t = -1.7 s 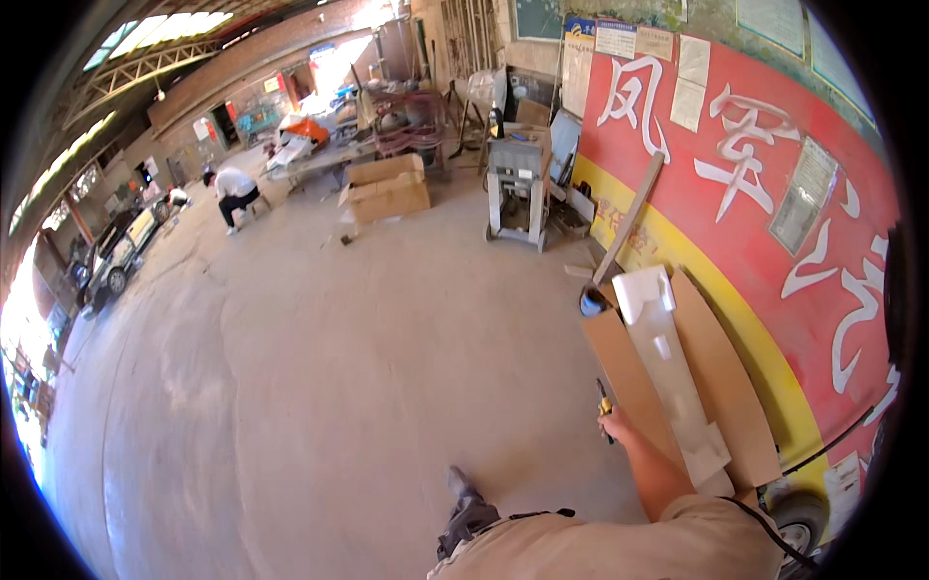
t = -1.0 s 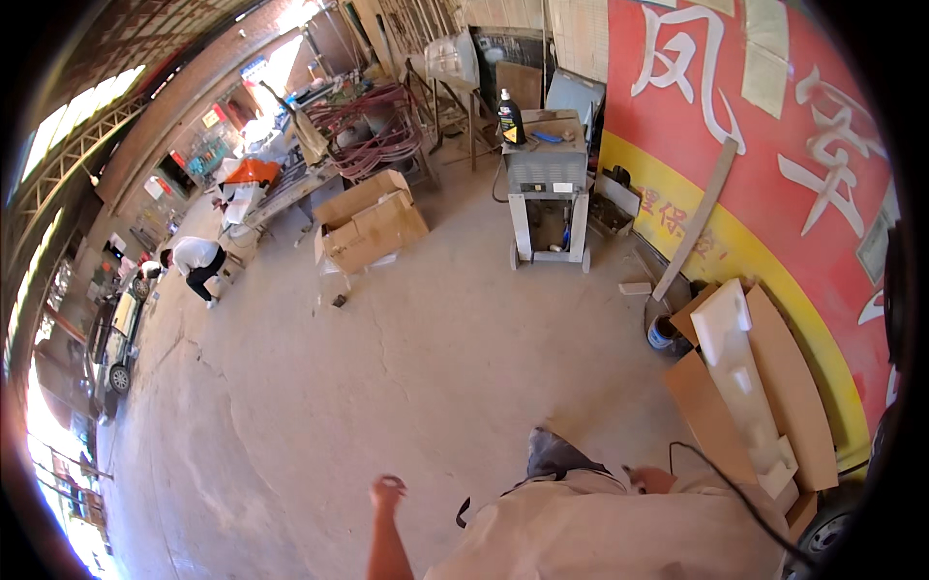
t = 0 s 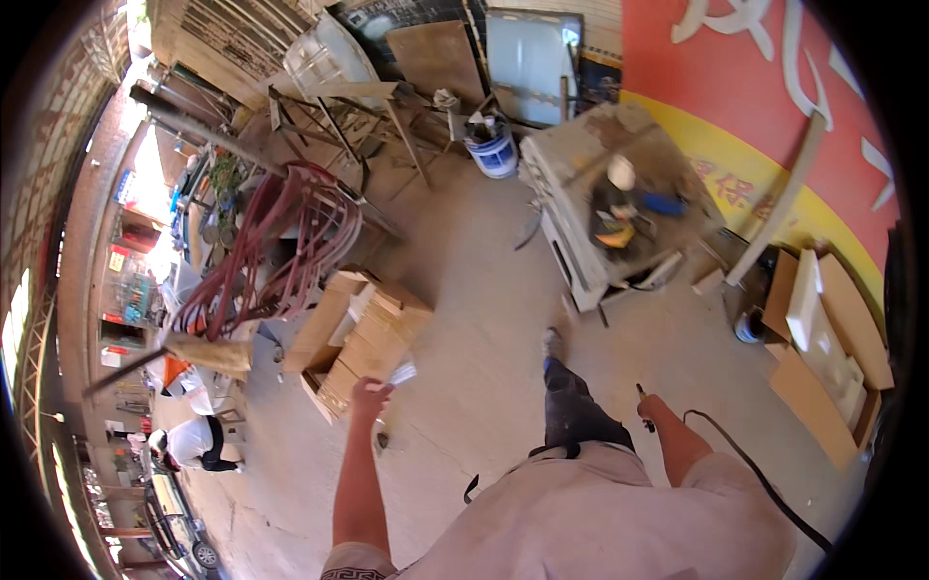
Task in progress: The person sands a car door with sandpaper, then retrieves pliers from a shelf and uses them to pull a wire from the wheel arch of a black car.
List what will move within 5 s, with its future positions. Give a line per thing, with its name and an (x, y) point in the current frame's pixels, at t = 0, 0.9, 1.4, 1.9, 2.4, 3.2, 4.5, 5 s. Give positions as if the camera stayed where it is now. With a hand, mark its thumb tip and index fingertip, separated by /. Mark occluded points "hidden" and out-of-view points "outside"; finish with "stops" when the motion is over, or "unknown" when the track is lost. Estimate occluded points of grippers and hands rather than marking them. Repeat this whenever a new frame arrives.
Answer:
yellow-handled pliers: (643, 399) (481, 211) (450, 117) (365, 84) (319, 89) (268, 107) (240, 129) (244, 123)
left hand: (396, 391)/(387, 389) (414, 219)/(418, 219) (389, 193)/(393, 198) (352, 161)/(354, 167) (310, 170)/(313, 175) (295, 182)/(298, 186) (266, 225)/(267, 225) (248, 200)/(251, 201)
right hand: (640, 409)/(642, 415) (473, 216)/(480, 218) (446, 121)/(450, 124) (365, 87)/(367, 90) (318, 92)/(320, 94) (268, 108)/(269, 111) (239, 132)/(240, 133) (243, 124)/(245, 126)

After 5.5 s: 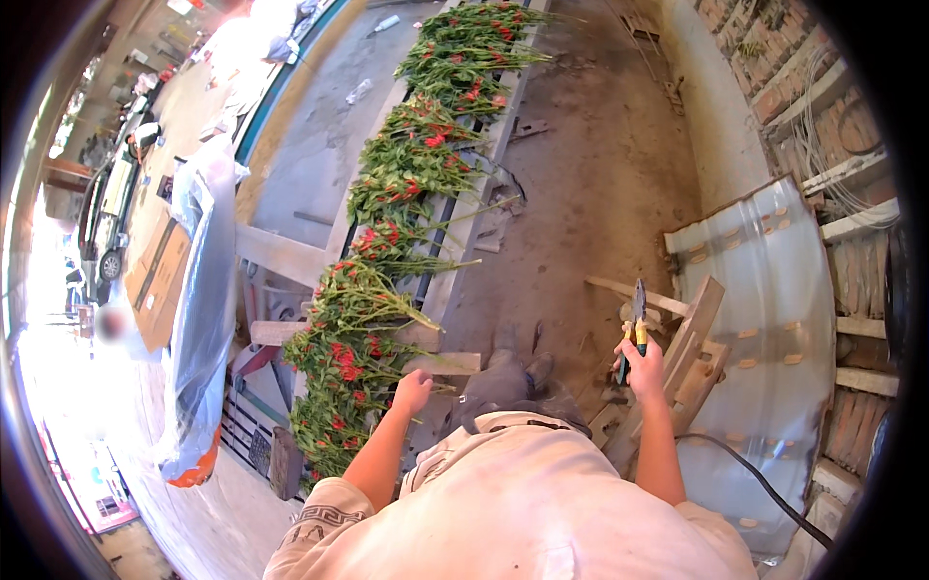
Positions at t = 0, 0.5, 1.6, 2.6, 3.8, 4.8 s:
yellow-handled pliers: (639, 331) (689, 245) (761, 152) (791, 185) (780, 165) (778, 165)
left hand: (429, 381)/(428, 378) (481, 243)/(481, 244) (636, 84)/(635, 88) (813, 83)/(817, 86) (782, 143)/(778, 144) (786, 145)/(783, 147)
right hand: (626, 340)/(624, 330) (677, 247)/(673, 244) (754, 146)/(751, 152) (785, 173)/(782, 175) (774, 160)/(780, 174) (770, 158)/(774, 172)

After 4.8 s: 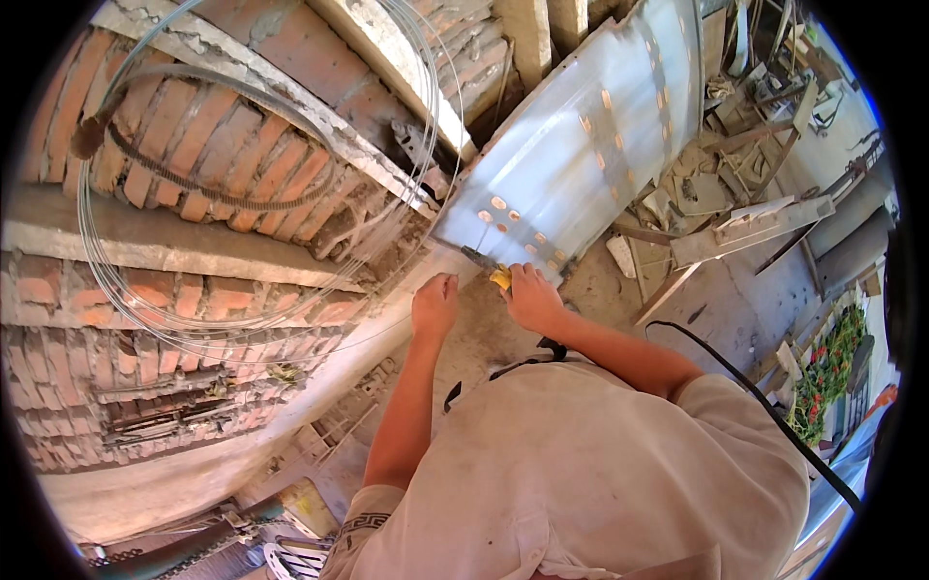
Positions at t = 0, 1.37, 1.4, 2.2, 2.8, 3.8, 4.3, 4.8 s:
yellow-handled pliers: (496, 274) (499, 272) (503, 269) (491, 276) (488, 278) (482, 285) stops
left hand: (453, 279)/(452, 279) (444, 232)/(440, 229) (443, 242)/(440, 239) (445, 277)/(448, 273) (446, 276)/(448, 275) (442, 279)/(441, 281) (474, 216)/(469, 217) (496, 230)/(493, 228)
right hand: (506, 292)/(515, 276) (515, 290)/(517, 284) (513, 289)/(517, 282) (493, 293)/(505, 268) (491, 294)/(507, 256) (503, 312)/(509, 312) (506, 274)/(505, 263) (499, 294)/(506, 287)

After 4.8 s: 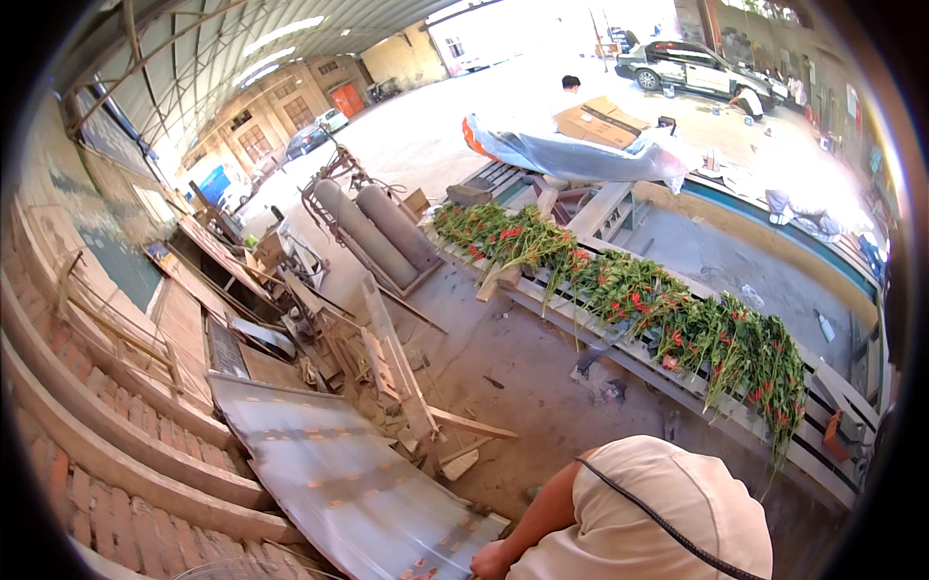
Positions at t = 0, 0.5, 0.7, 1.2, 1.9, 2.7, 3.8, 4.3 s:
yellow-handled pliers: outside outside outside outside (544, 450) (582, 346) hidden (455, 234)
left hand: (421, 579)/outside outside outside outside (427, 539)/(434, 541) (461, 381)/(468, 387) (366, 287)/(368, 292) (347, 277)/(347, 283)
right hand: (482, 572)/(477, 568) outside outside/(486, 579) (495, 579)/(491, 573) (560, 457)/(561, 458) (576, 352)/(579, 359) (487, 283)/(491, 286) (452, 241)/(456, 243)

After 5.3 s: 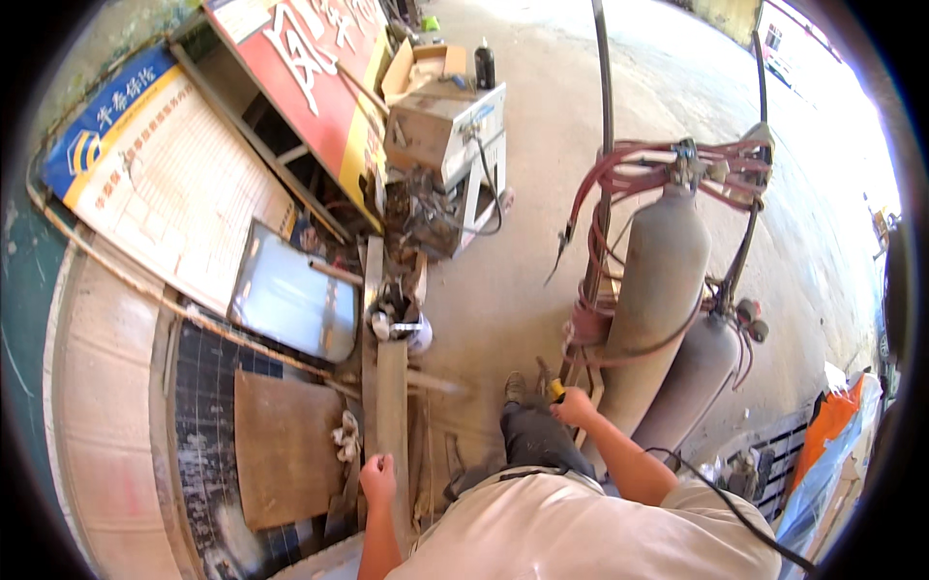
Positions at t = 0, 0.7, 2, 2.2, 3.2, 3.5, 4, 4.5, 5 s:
yellow-handled pliers: (555, 387) (498, 267) (579, 170) (583, 115) (710, 129) (731, 137) (770, 155) (801, 166) (821, 173)
short piece of thin wire: hidden hidden hidden hidden (697, 125) (724, 135) (759, 152) (804, 151) (819, 163)
left hand: (389, 454)/(384, 460) (408, 278)/(414, 288) (519, 128)/(522, 131) (563, 115)/(563, 121) (696, 121)/(692, 124) (719, 130)/(715, 132) (758, 149)/(755, 150) (803, 148)/(799, 148) (818, 161)/(816, 162)
right hand: (553, 409)/(560, 408) (505, 279)/(508, 285) (581, 174)/(583, 180) (579, 116)/(581, 121) (701, 122)/(705, 129) (724, 132)/(727, 138) (765, 151)/(768, 156) (799, 162)/(798, 165) (820, 172)/(821, 174)

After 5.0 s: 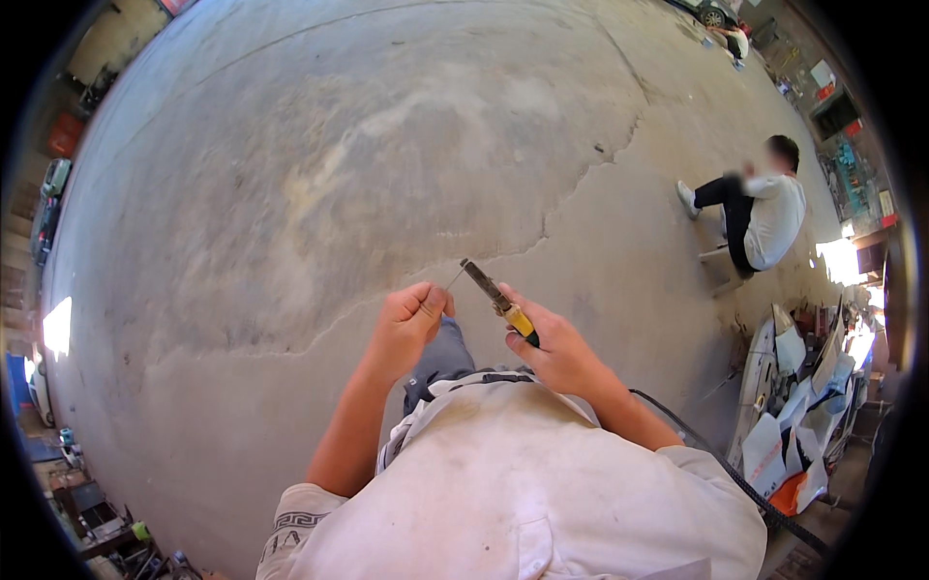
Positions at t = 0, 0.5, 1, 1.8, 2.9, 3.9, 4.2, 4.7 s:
yellow-handled pliers: (512, 315) (484, 119) (471, 43) outside outside outside stops
short piece of thin wire: (451, 281) (439, 88) (439, 36) outside outside outside outside outside
left hand: (439, 286)/(446, 314) (433, 90)/(432, 106) (438, 35)/(438, 48) outside outside outside outside outside
right hand: (512, 339)/(504, 287) (483, 130)/(484, 111) (474, 45)/(474, 47) outside outside outside stops

